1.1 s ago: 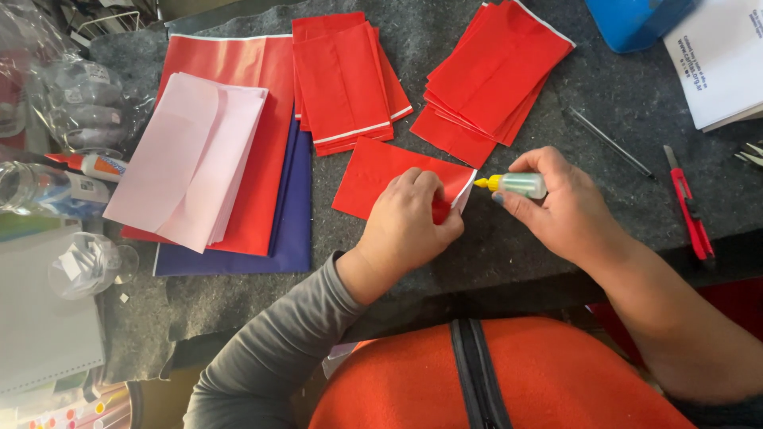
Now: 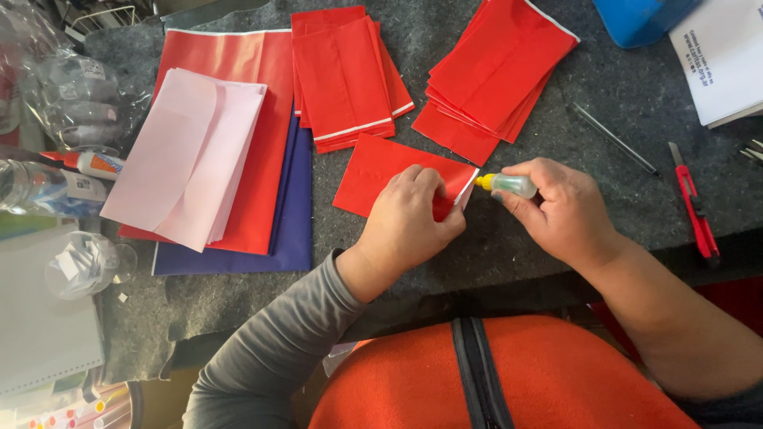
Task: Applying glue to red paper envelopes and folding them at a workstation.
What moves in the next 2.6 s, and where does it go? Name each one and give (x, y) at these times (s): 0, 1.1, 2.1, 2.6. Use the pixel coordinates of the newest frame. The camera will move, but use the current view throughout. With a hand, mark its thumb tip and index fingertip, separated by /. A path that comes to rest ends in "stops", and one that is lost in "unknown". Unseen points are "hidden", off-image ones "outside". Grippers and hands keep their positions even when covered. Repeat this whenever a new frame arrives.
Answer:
small glue bottle with yellow nozzle: (509, 185) (508, 180) (510, 181) (499, 204)
right hand: (497, 190)/(510, 174) (496, 191)/(513, 170) (500, 191)/(514, 171) (488, 214)/(498, 198)

